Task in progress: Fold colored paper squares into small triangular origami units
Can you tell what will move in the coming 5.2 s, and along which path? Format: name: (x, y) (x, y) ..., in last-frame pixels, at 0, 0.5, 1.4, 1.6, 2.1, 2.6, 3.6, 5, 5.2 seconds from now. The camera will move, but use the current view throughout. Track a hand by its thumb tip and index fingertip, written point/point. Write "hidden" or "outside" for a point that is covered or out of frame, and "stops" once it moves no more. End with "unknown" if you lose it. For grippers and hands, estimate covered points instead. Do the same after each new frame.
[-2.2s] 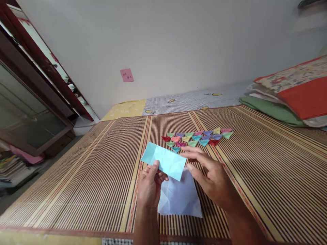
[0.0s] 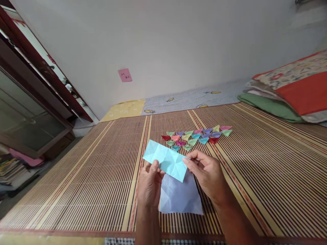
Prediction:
light blue origami paper: (166, 160) (165, 163) (159, 155) (161, 155) (162, 156) (160, 156) (180, 154) (165, 162) (166, 157)
left hand: (156, 159)/(156, 162) (148, 156)/(152, 160) (161, 160)/(162, 161) (165, 160)/(166, 159) (172, 160)/(166, 168) (167, 160)/(162, 160) (166, 158)/(168, 164) (163, 160)/(160, 161) (166, 160)/(165, 159)
right hand: (184, 158)/(186, 165) (181, 160)/(184, 167) (180, 159)/(181, 168) (181, 158)/(185, 168) (181, 158)/(184, 162) (177, 160)/(180, 164) (186, 157)/(190, 165) (177, 167)/(172, 171) (175, 163)/(177, 169)

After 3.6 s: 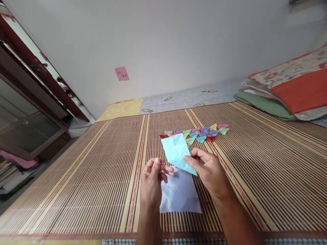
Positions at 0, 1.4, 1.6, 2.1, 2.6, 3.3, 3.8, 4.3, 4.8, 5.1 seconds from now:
light blue origami paper: (178, 152) (163, 161) (164, 156) (167, 157) (169, 156) (166, 157) (163, 157) (179, 157) (183, 158) (179, 168)
left hand: (164, 157)/(166, 163) (161, 160)/(158, 160) (164, 159)/(163, 158) (169, 160)/(168, 157) (170, 159)/(171, 158) (171, 159)/(169, 157) (166, 158)/(164, 157) (185, 164)/(184, 163) (184, 168)/(182, 172) (188, 170)/(188, 174)
right hand: (184, 156)/(188, 164) (175, 166)/(170, 170) (173, 162)/(175, 168) (176, 160)/(182, 169) (177, 158)/(181, 167) (177, 158)/(181, 166) (183, 155)/(185, 157) (183, 156)/(188, 167) (187, 154)/(192, 164) (183, 163)/(188, 172)

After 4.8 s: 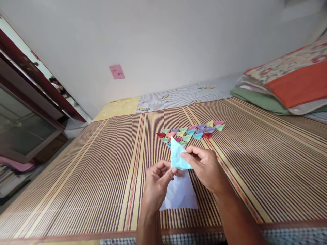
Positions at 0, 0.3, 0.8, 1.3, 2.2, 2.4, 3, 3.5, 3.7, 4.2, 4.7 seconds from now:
light blue origami paper: (178, 156) (174, 166) (167, 159) (172, 165) (180, 172) (176, 169) (169, 171) (165, 168) (165, 170) (170, 171) (179, 168)
left hand: (179, 166)/(178, 170) (183, 168)/(184, 172) (171, 159)/(172, 163) (173, 165)/(175, 171) (178, 175)/(177, 177) (177, 175)/(174, 175) (161, 156)/(168, 161) (162, 158)/(160, 160) (162, 158)/(161, 161) (175, 165)/(173, 169) (187, 176)/(182, 171)
right hand: (182, 152)/(187, 162) (178, 161)/(184, 170) (179, 155)/(180, 160) (192, 147)/(188, 153) (185, 171)/(184, 178) (181, 171)/(183, 179) (173, 159)/(167, 164) (177, 155)/(171, 157) (171, 159)/(171, 163) (172, 158)/(170, 160) (179, 150)/(178, 158)

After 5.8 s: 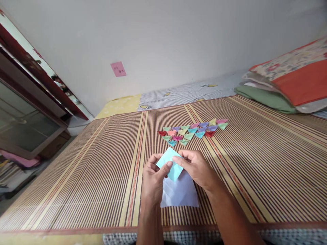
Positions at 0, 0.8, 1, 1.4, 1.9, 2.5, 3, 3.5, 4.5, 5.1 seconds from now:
light blue origami paper: (171, 163) (164, 163) (166, 162) (163, 160) (165, 162) (169, 167) (173, 172) (174, 170) (169, 161) (167, 162)
left hand: (172, 161)/(167, 160) (166, 159)/(165, 158) (167, 160)/(165, 158) (167, 160)/(163, 157) (169, 159)/(157, 145) (172, 162)/(169, 167) (179, 169)/(170, 175) (180, 171)/(171, 175) (167, 159)/(160, 147) (157, 154)/(166, 155)
right hand: (172, 158)/(181, 166) (165, 161)/(174, 172) (167, 160)/(175, 171) (169, 162)/(175, 170) (170, 158)/(177, 167) (173, 158)/(176, 166) (172, 162)/(177, 169) (178, 153)/(179, 162) (174, 154)/(178, 166) (178, 158)/(172, 151)

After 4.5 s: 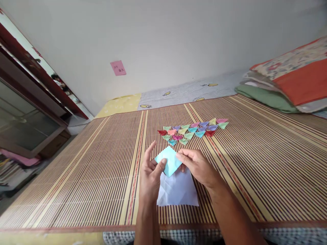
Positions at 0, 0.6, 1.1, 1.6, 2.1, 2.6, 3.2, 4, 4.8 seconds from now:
light blue origami paper: (169, 161) (167, 161) (168, 162) (169, 162) (171, 162) (171, 165) (172, 168) stops
left hand: (167, 158)/(160, 146) (157, 153)/(166, 154) (158, 154)/(167, 155) (159, 154)/(169, 155) (167, 160)/(170, 158) (170, 159)/(168, 166) (172, 161)/(170, 169) (180, 165)/(174, 172) (177, 165)/(171, 173)
right hand: (174, 154)/(178, 165) (178, 157)/(172, 150) (180, 159)/(172, 156) (178, 162)/(170, 162) (176, 154)/(176, 161) (174, 157)/(175, 158) (175, 158)/(176, 159) (177, 159)/(176, 160) (175, 159)/(178, 163)

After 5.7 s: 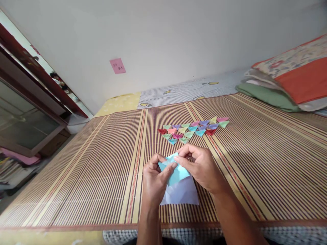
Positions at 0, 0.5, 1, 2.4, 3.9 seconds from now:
left hand: (177, 162)/(165, 169) (176, 160)/(165, 168) (173, 159)/(165, 150) (170, 158)/(165, 167) (176, 163)/(170, 170)
right hand: (176, 157)/(179, 161) (176, 157)/(180, 160) (176, 154)/(180, 154) (179, 155)/(182, 162) (175, 153)/(179, 164)

